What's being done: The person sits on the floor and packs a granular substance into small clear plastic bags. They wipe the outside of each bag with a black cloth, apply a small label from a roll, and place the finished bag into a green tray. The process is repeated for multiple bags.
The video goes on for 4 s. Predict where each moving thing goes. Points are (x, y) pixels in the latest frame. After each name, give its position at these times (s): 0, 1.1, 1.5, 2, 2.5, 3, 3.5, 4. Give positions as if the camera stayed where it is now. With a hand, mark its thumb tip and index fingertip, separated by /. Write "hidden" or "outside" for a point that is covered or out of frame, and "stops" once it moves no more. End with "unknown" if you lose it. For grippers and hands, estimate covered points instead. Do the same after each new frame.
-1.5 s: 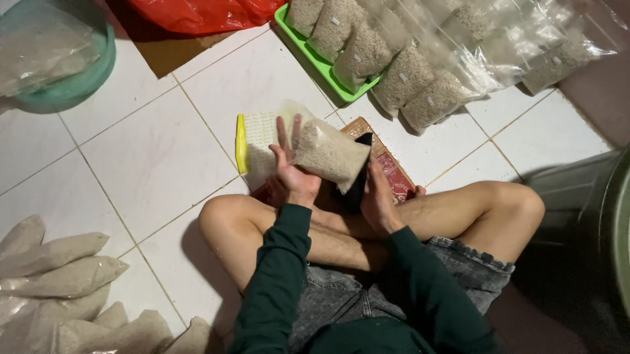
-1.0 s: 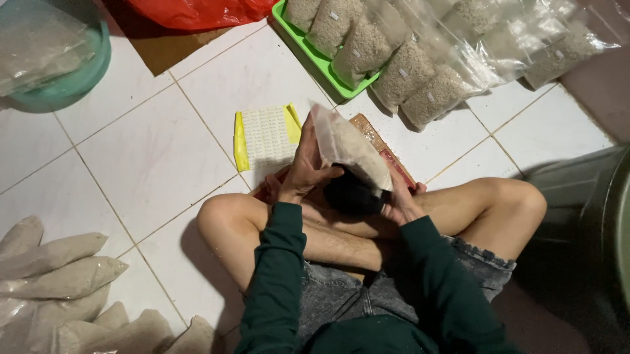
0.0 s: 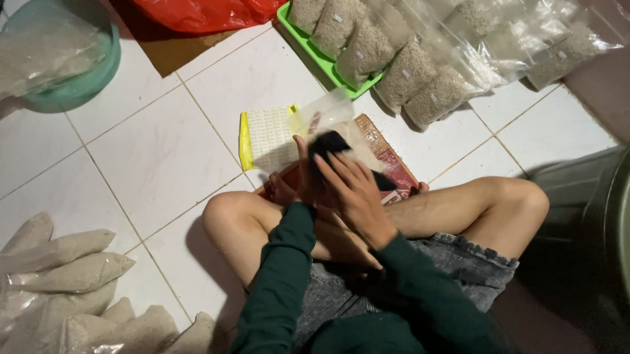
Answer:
clear zip bag of granules: (333, 120) (337, 149) (325, 143) (320, 144) (318, 140) (317, 138) (325, 142) (328, 144)
black cloth: (335, 152) (404, 145) (352, 141) (389, 172) (328, 175) (353, 185) (367, 175) (373, 168)
left hand: (296, 142)/(325, 129) (312, 133)/(316, 114) (327, 150)/(323, 141) (298, 129)/(294, 112) (298, 133)/(303, 130) (285, 131)/(302, 120) (288, 131)/(307, 124) (331, 154)/(321, 124)
right hand: (319, 195)/(317, 160) (429, 136)/(418, 139) (351, 160)/(351, 137) (411, 166)/(408, 155) (325, 205)/(325, 186) (372, 199)/(355, 192) (367, 196)/(364, 181) (391, 174)/(373, 165)

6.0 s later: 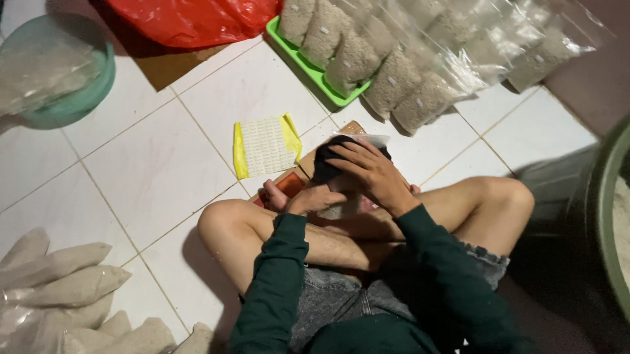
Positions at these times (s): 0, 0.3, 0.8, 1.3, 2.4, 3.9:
clear zip bag of granules: (345, 192) (345, 176) (351, 175) (364, 153) (330, 182) (301, 159)
black cloth: (335, 157) (373, 159) (380, 170) (394, 167) (354, 152) (328, 209)
left hand: (326, 193)/(341, 190) (358, 198)/(347, 141) (356, 195)/(347, 145) (357, 173)/(331, 126) (301, 155)/(268, 181) (257, 147)/(293, 116)
right hand: (344, 169)/(329, 161) (385, 158)/(366, 154) (386, 159)/(388, 154) (359, 170)/(381, 155) (359, 157)/(351, 136) (330, 227)/(318, 219)

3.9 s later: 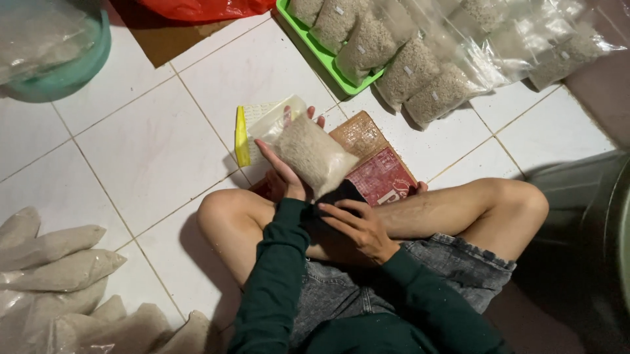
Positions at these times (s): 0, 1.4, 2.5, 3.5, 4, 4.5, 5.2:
clear zip bag of granules: (308, 150) (330, 163) (343, 170) (357, 163) stops
black cloth: (335, 205) (348, 123) (375, 161) (386, 176) (404, 162) (437, 161) (394, 163)
left hand: (262, 135)/(301, 103) (293, 143)/(283, 150) (316, 145)/(350, 132) (335, 138)/(339, 131) (333, 139)/(332, 123) (338, 141)/(340, 133) (339, 140)/(342, 135)
right hand: (336, 224)/(323, 215) (357, 142)/(353, 115) (381, 141)/(375, 123) (387, 149)/(386, 148) (409, 140)/(428, 126) (448, 141)/(470, 134) (388, 158)/(386, 142)

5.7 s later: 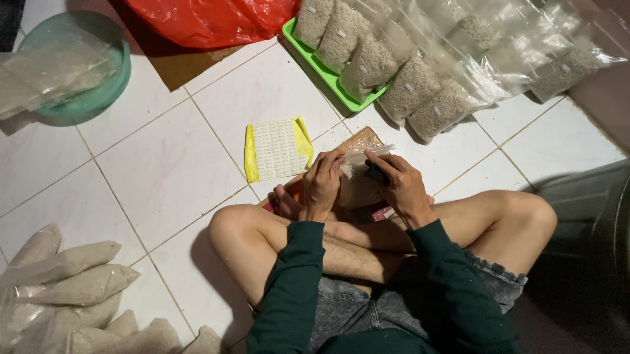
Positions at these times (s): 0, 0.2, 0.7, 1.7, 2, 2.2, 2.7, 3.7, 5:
clear zip bag of granules: (356, 179) (357, 178) (359, 178) (356, 184) (353, 190) (355, 189) (358, 190) (358, 194) (365, 183)
black cloth: (377, 172) (378, 170) (398, 166) (371, 158) (361, 164) (361, 163) (365, 158) (363, 172) (401, 167)
right hand: (377, 181)/(368, 155) (379, 179)/(370, 155) (384, 157)/(389, 141) (379, 167)/(363, 140) (353, 168)/(345, 135) (355, 176)/(344, 138) (368, 174)/(360, 154) (375, 177)/(365, 151) (406, 174)/(406, 145)

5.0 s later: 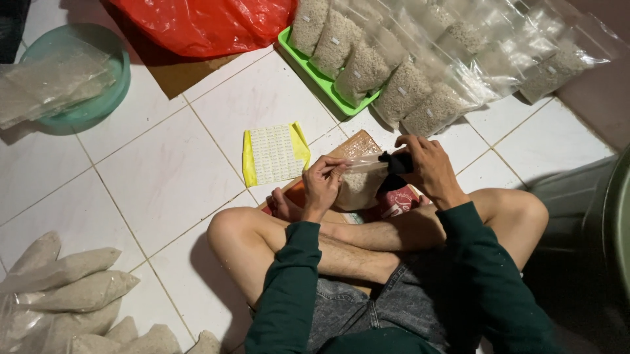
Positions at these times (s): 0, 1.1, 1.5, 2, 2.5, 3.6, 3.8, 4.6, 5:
clear zip bag of granules: (360, 183) (360, 182) (359, 179) (363, 177) (367, 175) (364, 177) (363, 176) (356, 167) (328, 163)
black cloth: (396, 167) (392, 189) (397, 189) (397, 189) (397, 189) (397, 189) (397, 189) (397, 189) (383, 187)
left hand: (346, 162)/(345, 163) (351, 163)/(348, 162) (355, 165)/(351, 163) (363, 163)/(352, 169) (361, 166)/(354, 172) (360, 163)/(357, 163) (360, 162)/(357, 163) (368, 172)/(333, 162) (321, 148)/(300, 165)
right hand: (401, 174)/(399, 146) (398, 181)/(402, 162) (379, 163)/(381, 156) (377, 160)/(383, 151) (376, 159)/(384, 141) (376, 164)/(390, 139) (375, 162)/(391, 136) (365, 173)/(376, 147) (399, 185)/(395, 171)

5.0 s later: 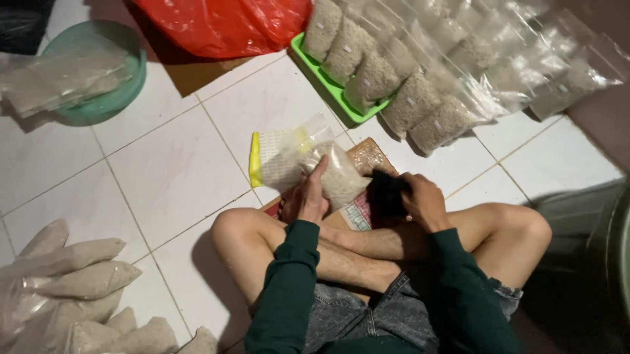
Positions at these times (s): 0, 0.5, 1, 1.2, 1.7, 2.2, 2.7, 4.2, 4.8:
clear zip bag of granules: (333, 167) (336, 147) (348, 173) (346, 168) (353, 190) (354, 177) (340, 174) (359, 162) (366, 127)
black cloth: (387, 194) (343, 180) (366, 171) (387, 155) (344, 147) (391, 174) (369, 163) (412, 183) (412, 183)
left hand: (327, 152)/(305, 167) (327, 187)/(313, 188) (346, 160)/(344, 172) (316, 146)/(334, 142) (342, 154)/(345, 145) (329, 142)/(332, 143) (313, 151)/(316, 151) (341, 143)/(342, 152) (354, 107)/(347, 119)
right hand: (403, 193)/(399, 179) (324, 194)/(319, 178) (381, 182)/(372, 156) (390, 172)/(400, 157) (350, 151)/(348, 135) (395, 161)/(398, 149) (371, 172)/(372, 157) (369, 174)/(374, 160) (374, 134)/(384, 129)

